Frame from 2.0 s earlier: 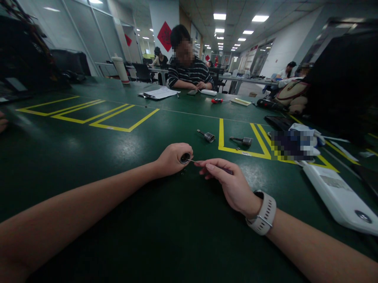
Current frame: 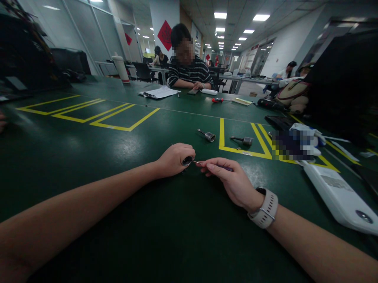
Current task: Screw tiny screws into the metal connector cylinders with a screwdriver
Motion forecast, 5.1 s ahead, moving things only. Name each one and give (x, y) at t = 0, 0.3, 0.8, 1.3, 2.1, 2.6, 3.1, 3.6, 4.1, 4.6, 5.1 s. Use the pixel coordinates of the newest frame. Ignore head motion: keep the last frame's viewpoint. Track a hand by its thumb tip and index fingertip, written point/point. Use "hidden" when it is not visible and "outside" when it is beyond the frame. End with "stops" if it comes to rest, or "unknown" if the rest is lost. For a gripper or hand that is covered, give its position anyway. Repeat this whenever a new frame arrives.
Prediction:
metal connector cylinder: (187, 160) (186, 157) (188, 157) (187, 157) (180, 145) (178, 188) (190, 237) (205, 240) (202, 240) (217, 249) (230, 253)
purple-handled screwdriver: (211, 166) (211, 164) (212, 166) (213, 168) (215, 163) (194, 214) (273, 241) (276, 239) (283, 261) (278, 240) (278, 234)
tiny metal nut: hidden hidden hidden hidden hidden hidden (231, 273) (231, 273) (236, 274) (237, 256) (237, 254)
left hand: (191, 160)/(191, 163) (193, 157)/(189, 161) (188, 157)/(188, 160) (188, 156)/(188, 160) (193, 145)/(184, 143) (228, 205)/(205, 201) (203, 254)/(201, 215) (211, 248)/(207, 213) (212, 248)/(208, 213) (224, 259)/(222, 225) (239, 264)/(236, 229)
right hand: (207, 166)/(201, 164) (209, 164)/(203, 162) (210, 164)/(204, 165) (210, 165)/(204, 167) (207, 164)/(203, 162) (182, 226)/(171, 225) (263, 251)/(242, 226) (269, 225)/(262, 245) (266, 248)/(263, 271) (259, 235)/(257, 244) (260, 227)/(258, 242)

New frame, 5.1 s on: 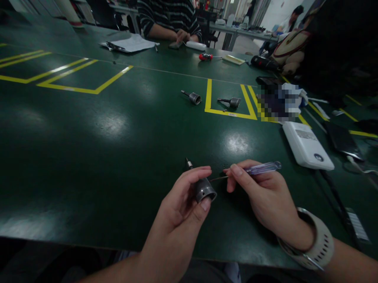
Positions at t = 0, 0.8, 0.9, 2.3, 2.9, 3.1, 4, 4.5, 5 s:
metal connector cylinder: (204, 190) (184, 181) (184, 179) (169, 184) (164, 168) (156, 163) (179, 177) (189, 186) (186, 187)
purple-handled screwdriver: (246, 172) (247, 180) (244, 195) (187, 219) (224, 169) (224, 172) (227, 224) (215, 224) (211, 227)
tiny metal nut: (198, 198) (198, 198) (198, 198) (198, 198) (198, 198) (198, 199) (198, 176) hidden hidden
left hand: (211, 196)/(210, 173) (189, 190)/(185, 162) (188, 186)/(183, 160) (174, 179)/(177, 168) (167, 173)/(162, 153) (149, 161)/(159, 152) (180, 181)/(179, 158) (195, 189)/(194, 171) (189, 184)/(193, 173)
right hand: (231, 169)/(229, 181) (229, 177)/(228, 189) (222, 192)/(221, 199) (176, 242)/(185, 240) (215, 161)/(217, 174) (212, 170)/(214, 181) (229, 253)/(221, 245) (208, 255)/(208, 242) (206, 262)/(209, 248)

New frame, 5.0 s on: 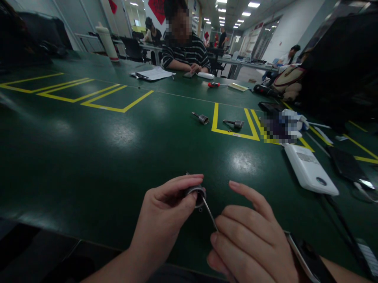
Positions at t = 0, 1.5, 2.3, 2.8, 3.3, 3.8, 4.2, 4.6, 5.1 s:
metal connector cylinder: (196, 195) (188, 178) (205, 195) (201, 197) (184, 162) (182, 135) (180, 138) (182, 142) (181, 141)
purple-handled screwdriver: (217, 229) (226, 221) (239, 243) (233, 238) (249, 215) (208, 143) (209, 148) (204, 149) (206, 144)
left hand: (198, 192)/(202, 183) (191, 182)/(186, 165) (208, 194)/(209, 180) (205, 192)/(209, 183) (195, 174)/(194, 152) (191, 138)/(185, 135) (190, 141)/(183, 141) stops
right hand: (212, 251)/(214, 250) (215, 215)/(211, 221) (221, 242)/(223, 243) (218, 242)/(222, 249) (231, 215)/(225, 217) (201, 145)/(196, 143) (206, 145)/(203, 147) (197, 148)/(196, 151) (201, 143)/(199, 145)

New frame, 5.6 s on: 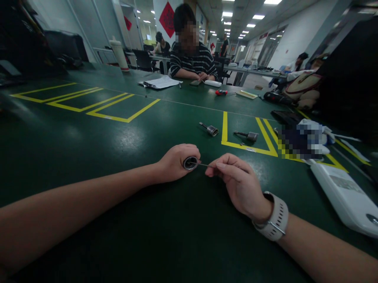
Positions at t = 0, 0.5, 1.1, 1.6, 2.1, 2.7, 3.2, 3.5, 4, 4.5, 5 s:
left hand: (199, 162)/(194, 166) (195, 161)/(193, 165) (190, 161)/(192, 164) stops
right hand: (218, 163)/(215, 168) (216, 165)/(211, 169) (212, 167)/(208, 171) (213, 166)/(209, 168) (216, 163)/(214, 166) (218, 164)/(216, 168) (209, 170)/(204, 171) (212, 168)/(207, 171) (215, 163)/(211, 168) stops

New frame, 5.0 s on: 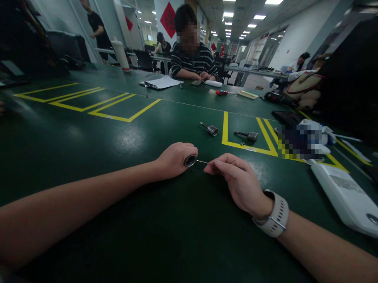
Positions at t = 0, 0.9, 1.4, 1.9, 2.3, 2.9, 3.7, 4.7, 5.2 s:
metal connector cylinder: (190, 160) (190, 159) (191, 162) (190, 162) (191, 162) (190, 159) (190, 160) (188, 150) (188, 146)
purple-handled screwdriver: (219, 167) (219, 165) (221, 165) (221, 166) (222, 169) (218, 169) (220, 169) (221, 160) (210, 155)
left hand: (190, 159)/(191, 164) (192, 159)/(191, 164) (190, 160)/(191, 164) (190, 160)/(190, 164) (189, 160)/(191, 164) (191, 159)/(191, 161) (189, 158)/(190, 163) (198, 155)/(189, 149) (196, 147)/(192, 145)
right hand: (215, 161)/(211, 166) (216, 160)/(213, 164) (218, 160)/(216, 165) (219, 161)/(218, 166) (220, 164)/(219, 170) (212, 166)/(205, 170) (213, 165)/(208, 170) (212, 160)/(210, 157) (201, 159)/(200, 152)

